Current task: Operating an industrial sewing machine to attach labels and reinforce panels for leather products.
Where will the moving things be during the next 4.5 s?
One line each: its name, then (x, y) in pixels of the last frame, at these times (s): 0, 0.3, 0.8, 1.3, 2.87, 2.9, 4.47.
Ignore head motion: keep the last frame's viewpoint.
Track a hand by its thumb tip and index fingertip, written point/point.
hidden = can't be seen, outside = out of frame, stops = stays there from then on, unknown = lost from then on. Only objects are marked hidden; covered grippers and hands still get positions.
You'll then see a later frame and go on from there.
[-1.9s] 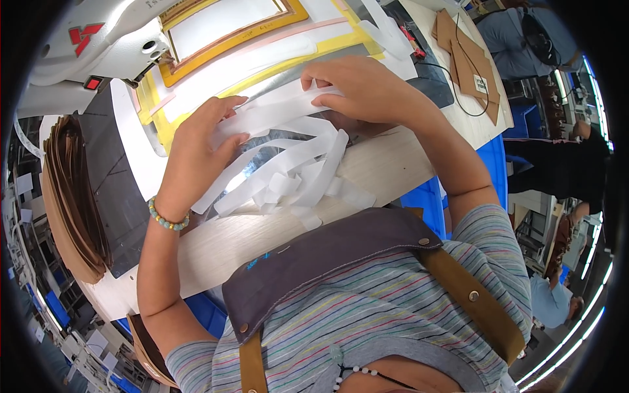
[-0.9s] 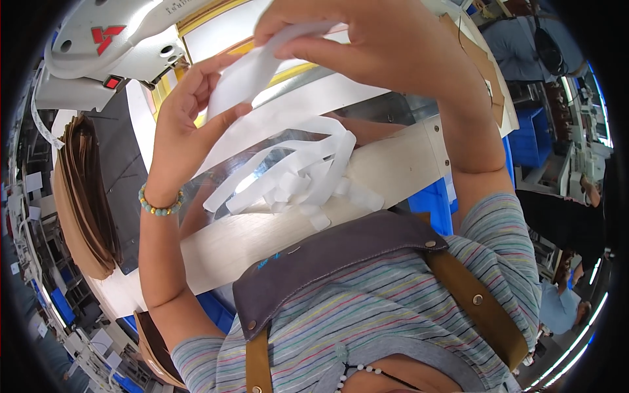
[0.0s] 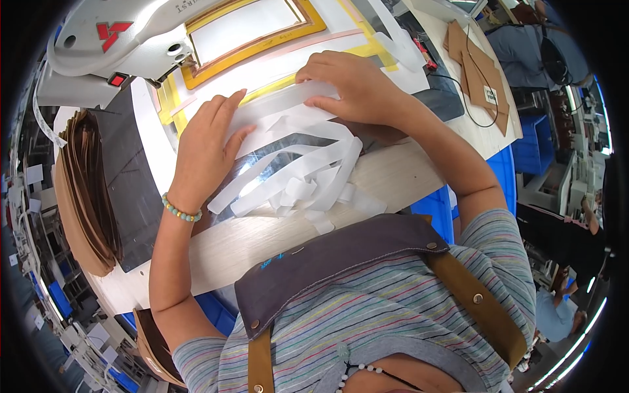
wide white reinforcement strip: (277, 102) (274, 114) (270, 112) (253, 75) (261, 80) stops
left hand: (248, 130)/(246, 91) (238, 132)/(235, 122) (229, 142)/(230, 129) (206, 109)/(195, 92) (206, 122)/(193, 98) (204, 124)/(192, 100) (376, 374)/(421, 386)
right hand: (310, 100)/(307, 83) (314, 100)/(308, 91) (319, 100)/(302, 92) (314, 55)/(308, 45) (326, 86)/(327, 42) (326, 85)/(328, 43) (413, 45)/(407, 40)

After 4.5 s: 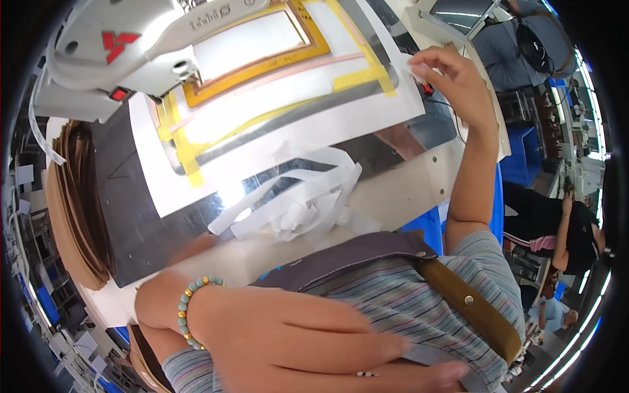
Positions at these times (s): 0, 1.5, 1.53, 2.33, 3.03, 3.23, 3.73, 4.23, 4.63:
narrow white reinforcement strip: (398, 54) (234, 72) (235, 72) (232, 74) (221, 79) (245, 64) (256, 61) (254, 59) (250, 64)
left hand: (387, 382)/(428, 388) (220, 144)/(199, 107) (222, 143)/(199, 105) (229, 143)/(199, 103) unknown
right hand: (413, 71)/(407, 66) (237, 62)/(232, 58) (237, 57)/(231, 55) (231, 63)/(227, 62) (230, 74)/(224, 71) (237, 64)/(233, 58) (296, 42)/(292, 41) (306, 46)/(296, 42) (314, 41)/(311, 49)

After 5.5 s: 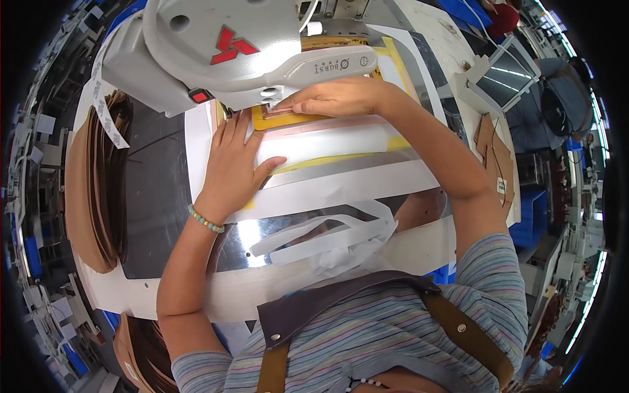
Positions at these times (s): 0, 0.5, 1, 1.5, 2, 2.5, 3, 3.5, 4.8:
large brown leather panel: (84, 187) (84, 187) (78, 202) (78, 158) (131, 169) (168, 168) (178, 149) (305, 91) (323, 86)
left hand: (283, 157)/(262, 115) (229, 140)/(208, 111) (93, 165)/(88, 164) (63, 151)/(73, 147) (158, 184)/(168, 162) (172, 227)/(170, 214) (137, 224)/(136, 209) (206, 144)/(213, 127) (230, 163)/(230, 131)
right hand: (298, 108)/(280, 111) (373, 53)/(350, 39) (375, 58)/(352, 50) (334, 67)/(331, 68) (323, 105)/(320, 102) (255, 149)/(253, 146) (265, 153)/(265, 152) (391, 121)/(390, 122) (403, 133)/(407, 111)

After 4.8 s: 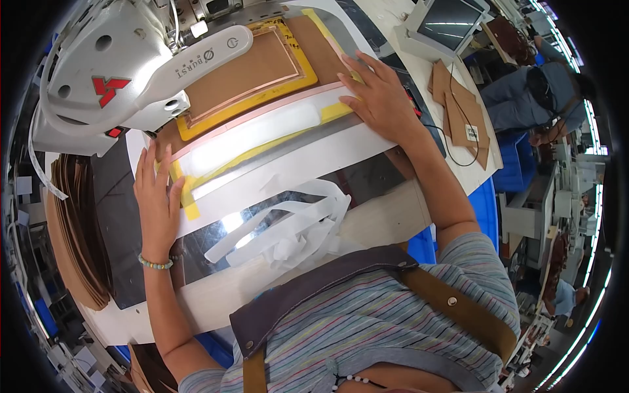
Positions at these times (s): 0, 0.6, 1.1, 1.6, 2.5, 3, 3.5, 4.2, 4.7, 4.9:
stack of labeled brown leather pieces: (456, 108) (456, 108) (456, 108) (456, 108) (456, 108) (454, 110) (491, 116) (425, 82) stops
brown leather piece with white label: (467, 122) (467, 122) (467, 122) (467, 122) (467, 122) (461, 120) (491, 122) (417, 76) (429, 59) (413, 36)
right hand: (342, 100)/(343, 77) (350, 96)/(343, 75) (349, 98)/(342, 76) (475, 64)/(476, 49) (437, 121)/(433, 116) (462, 119)/(462, 84) (494, 118)/(498, 102) (426, 43)/(429, 30) (436, 66)/(441, 65) (413, 36)/(409, 26)

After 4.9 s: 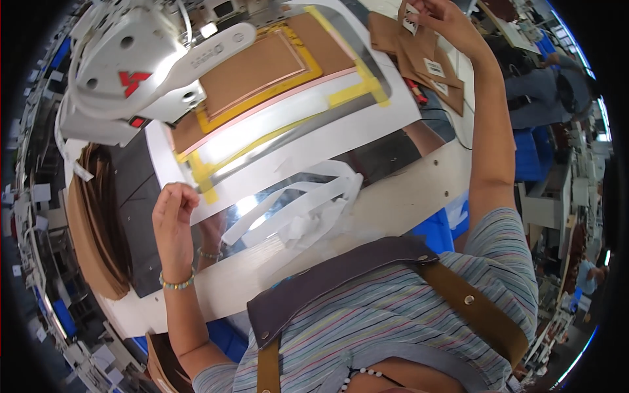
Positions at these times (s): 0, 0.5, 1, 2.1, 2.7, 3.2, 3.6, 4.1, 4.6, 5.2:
brown leather piece with white label: (411, 22) (244, 73) (238, 81) (234, 84) (243, 72) (251, 68) (250, 67) (253, 69) (253, 65) (254, 96)
left hand: (176, 191)/(188, 198) (179, 133)/(177, 121) (197, 117)/(205, 94) (193, 101)/(198, 83) (176, 109)/(178, 97) (187, 105)/(193, 86) (182, 102)/(188, 83) (184, 94)/(186, 77) (187, 104)/(187, 90) (176, 121)/(175, 110)
right hand: (410, 22)/(406, 12) (255, 57)/(248, 62) (242, 69)/(240, 73) (227, 79)/(219, 79) (231, 99)/(210, 116) (232, 100)/(212, 114) (231, 102)/(212, 115) (230, 101)/(213, 110) (231, 98)/(214, 107) (231, 95)/(214, 99)

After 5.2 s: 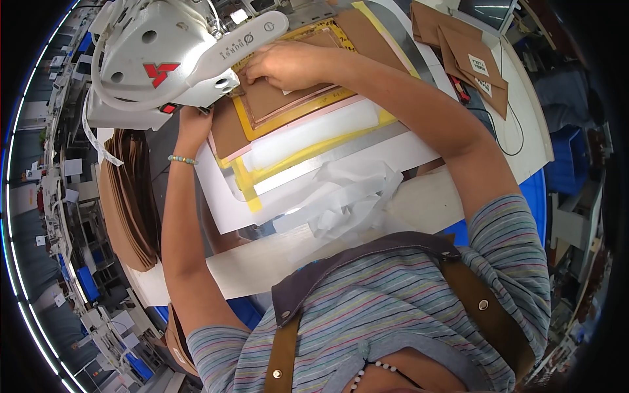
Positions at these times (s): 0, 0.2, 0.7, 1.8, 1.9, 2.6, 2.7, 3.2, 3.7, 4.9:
brown leather piece with white label: (292, 81) (298, 91) (308, 101) (305, 102) (306, 103) (303, 101) (302, 99) (297, 98) (291, 98) (289, 101)
left hand: (211, 102)/(210, 92) (211, 108)/(208, 98) (212, 133)/(216, 116) (277, 137)/(275, 107) (278, 136)/(275, 107) (300, 122)/(298, 94) (305, 119)/(303, 92) (325, 110)/(322, 83) (332, 101)/(329, 74) (326, 133)/(331, 102)
right hand: (268, 79)/(251, 82) (269, 86)/(253, 91) (320, 69)/(308, 67) (346, 82)/(339, 64) (346, 81)/(339, 64) (348, 79)/(340, 66) (349, 79)/(340, 67) (348, 83)/(336, 69) (345, 88)/(329, 70) (362, 129)/(346, 117)

